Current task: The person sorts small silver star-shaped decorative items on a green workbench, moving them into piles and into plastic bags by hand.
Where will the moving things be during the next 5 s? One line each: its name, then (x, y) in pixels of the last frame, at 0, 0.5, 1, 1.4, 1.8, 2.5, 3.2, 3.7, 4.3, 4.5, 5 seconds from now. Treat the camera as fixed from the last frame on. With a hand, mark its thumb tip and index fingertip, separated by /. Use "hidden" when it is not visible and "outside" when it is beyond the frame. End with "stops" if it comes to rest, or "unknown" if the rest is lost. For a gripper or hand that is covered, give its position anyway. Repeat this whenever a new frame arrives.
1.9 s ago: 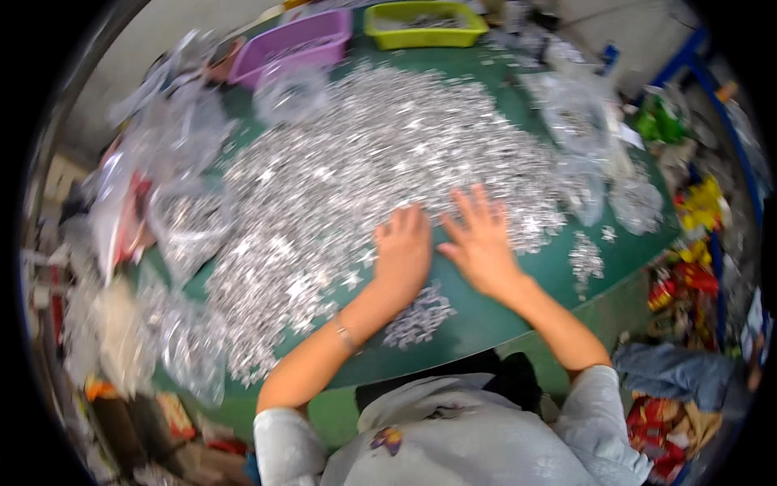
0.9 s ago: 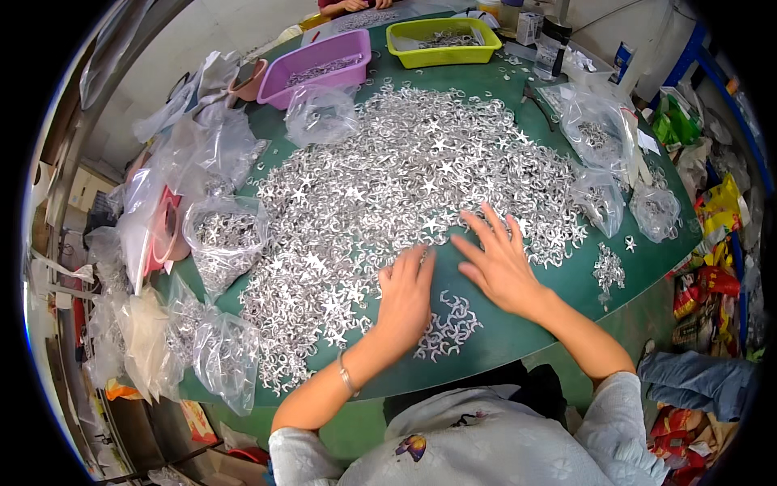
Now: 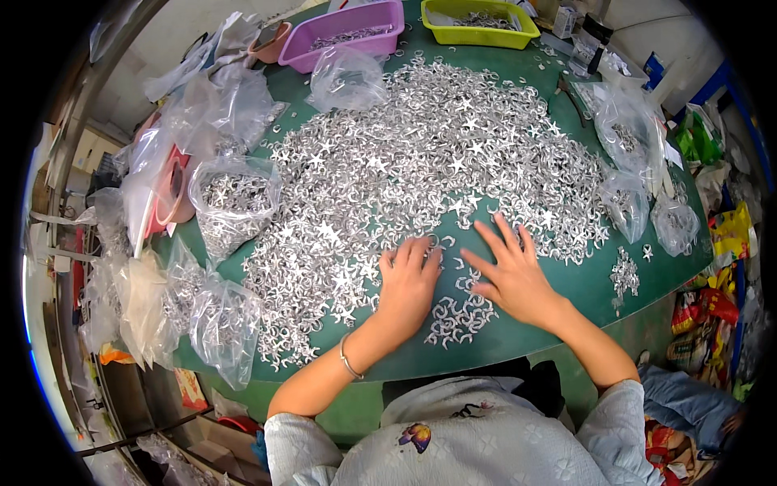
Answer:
small bunch of silver crescent pieces: (460, 318) (460, 318) (460, 318) (460, 318) (460, 318) (460, 318) (455, 317) (453, 321) (451, 372) (449, 372) (405, 389)
left hand: (433, 274)/(439, 250) (414, 269)/(415, 245) (409, 270)/(422, 249) (399, 276)/(407, 251) (401, 291)/(420, 260) (458, 390)/(473, 385) (455, 375)/(474, 373) (440, 331)/(491, 344) (439, 344)/(468, 342) (457, 340)/(491, 348) (401, 376)/(416, 368)

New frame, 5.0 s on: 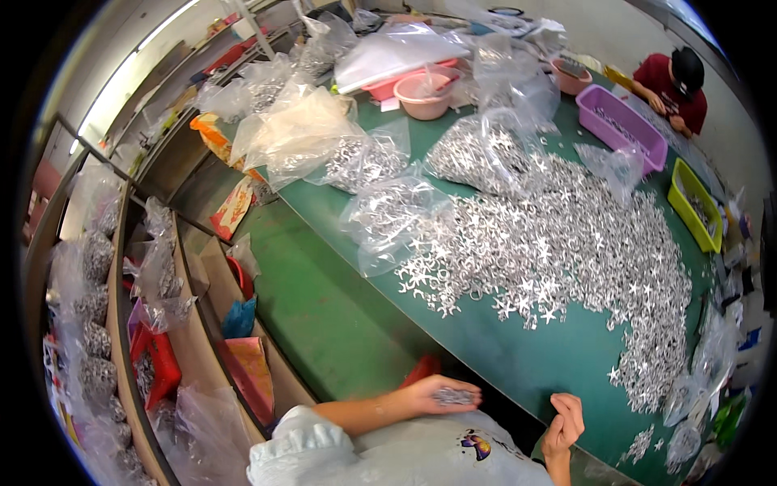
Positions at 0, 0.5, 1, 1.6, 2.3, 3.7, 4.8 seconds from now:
small bunch of silver crescent pieces: (453, 396) (319, 164) hidden hidden hidden hidden hidden
fuller clear bag of silver pieces: (364, 162) (364, 162) (364, 162) (385, 153) (391, 150) (401, 155) (407, 144)
left hand: (461, 385)/(475, 390) (310, 150)/(315, 144) (329, 156)/(318, 150) (348, 124)/(353, 131) (347, 114)/(354, 120) (361, 144)/(359, 145) (400, 106)/(398, 92)
right hand: (558, 412)/(553, 402) (558, 396)/(553, 392) (501, 319)/(499, 306) (390, 158)/(408, 170) (414, 144)/(417, 145) (431, 140)/(439, 146) (413, 163)/(416, 155)

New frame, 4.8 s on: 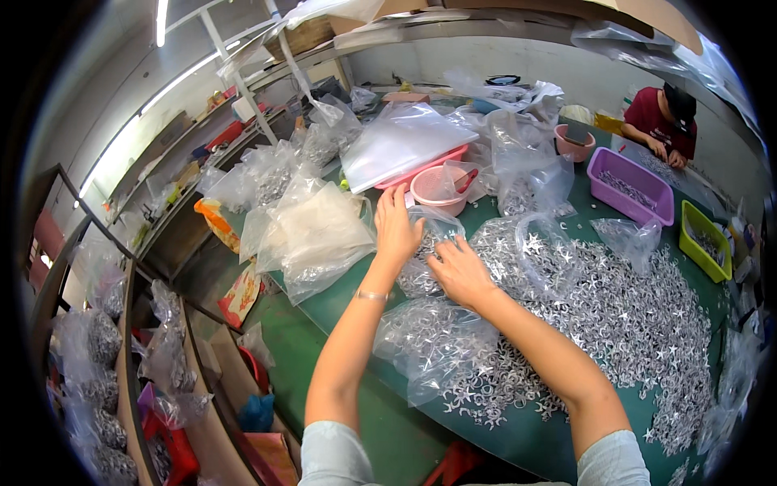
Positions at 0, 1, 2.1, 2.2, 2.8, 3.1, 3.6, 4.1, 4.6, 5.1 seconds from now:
clear bag with fewer silver pieces: (435, 343) (429, 336) (414, 321) (417, 325) (424, 322) (429, 338) stops
left hand: (415, 213)/(411, 196) (415, 357)/(397, 340) (364, 306)/(370, 313) (369, 310)/(375, 314) (398, 297)/(394, 279) (462, 376)/(472, 353) (566, 385)/(574, 356) (576, 401)/(588, 375) (565, 433)/(582, 411) (570, 382)/(577, 371)
right hand: (434, 273)/(436, 264) (470, 326)/(469, 314) (441, 279)/(442, 282) (445, 284)/(445, 286) (431, 366)/(427, 351) (499, 423)/(506, 405) (588, 399)/(606, 371) (607, 389)/(616, 364) (610, 416)/(618, 405) (599, 394)/(605, 382)

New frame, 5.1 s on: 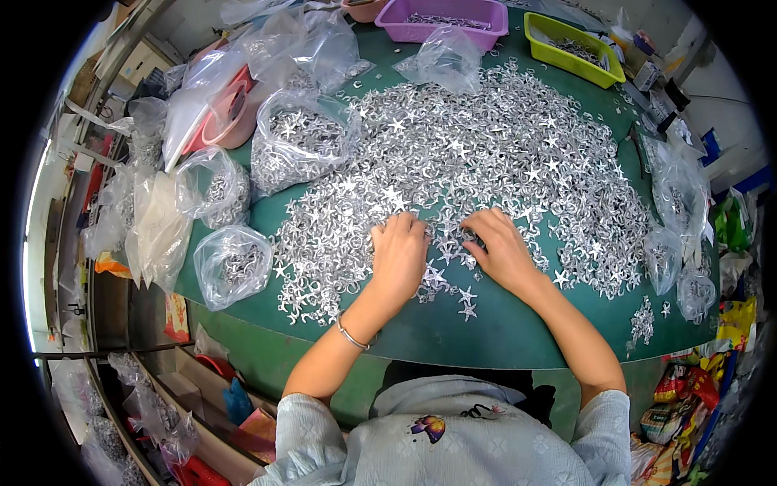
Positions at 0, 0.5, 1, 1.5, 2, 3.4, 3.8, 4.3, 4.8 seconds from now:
small bunch of silver stars: hidden hidden hidden hidden hidden (493, 325) (493, 325) (511, 312) (494, 317)
left hand: (424, 242)/(426, 227) (451, 285)/(457, 271) (443, 306)/(450, 280) (438, 322)/(448, 303) (427, 313)/(433, 295) (437, 325)/(444, 316) (453, 339)/(470, 316) (497, 338)/(506, 305) (491, 355)/(507, 328)
right hand: (469, 245)/(468, 228) (509, 304)/(506, 286) (506, 322)/(504, 308) (481, 293)/(474, 272) (494, 340)/(489, 305) (520, 287)/(522, 271) (513, 314)/(514, 295) (528, 321)/(530, 303) (495, 291)/(496, 266)

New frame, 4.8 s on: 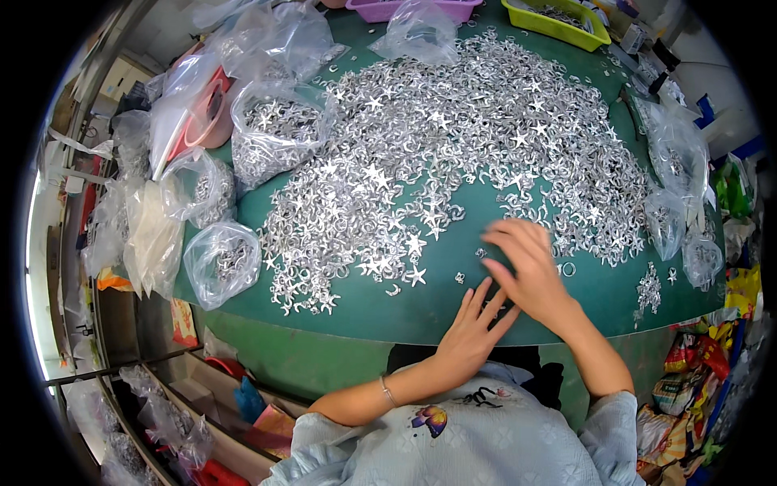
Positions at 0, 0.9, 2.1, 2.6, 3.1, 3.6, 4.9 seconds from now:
small bunch of silver stars: (490, 292) (455, 303) (462, 298) (469, 306) (465, 307) (467, 312) (451, 307)
left hand: (491, 332)/(505, 303) (456, 326)/(456, 302) (466, 324)/(470, 302) (469, 321)/(477, 303) (467, 325)/(473, 304) (470, 321)/(468, 289) (434, 317)/(434, 286)
right hand: (488, 264)/(487, 238) (469, 303)/(460, 275) (471, 283)/(469, 270) (464, 241)/(461, 228) (472, 272)/(463, 260) (475, 287)/(465, 272) (473, 250)/(441, 232)

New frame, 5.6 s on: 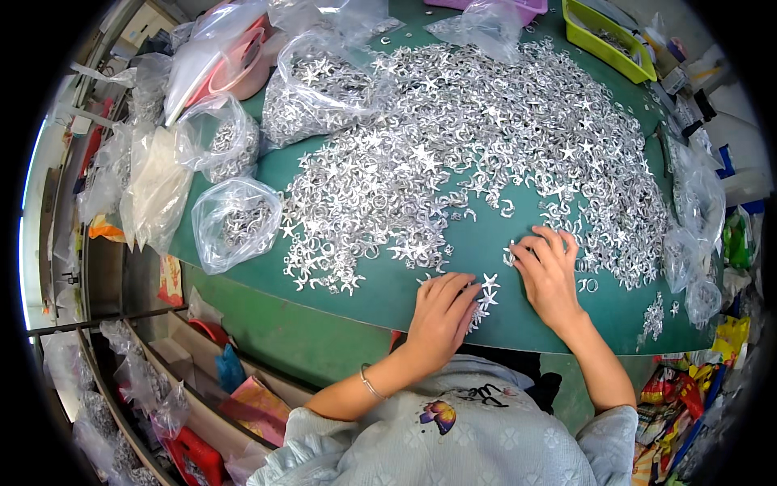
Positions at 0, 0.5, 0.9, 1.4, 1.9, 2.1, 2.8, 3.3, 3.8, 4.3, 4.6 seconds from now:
small bunch of silver stars: (483, 301) (482, 299) (480, 299) (486, 309) (494, 295) (481, 298) (472, 292) (487, 299) (487, 298) (464, 311) (457, 313)
left hand: (474, 313)/(479, 289) (468, 327)/(475, 305) (453, 328)/(474, 310) (462, 324)/(487, 290) (421, 274)/(418, 246) (410, 284)/(409, 261) (411, 288)/(412, 275) (458, 318)/(467, 299) (471, 369)/(487, 361) (461, 318)/(499, 347) (448, 309)/(497, 336)
right hand: (521, 266)/(512, 245) (493, 268)/(493, 257) (507, 284)/(505, 251) (487, 318)/(488, 270) (457, 331)/(450, 301) (478, 314)/(475, 292) (478, 290)/(472, 278) (487, 275)/(479, 267) (508, 310)/(497, 286) (477, 343)/(467, 300) (466, 347)/(442, 310)

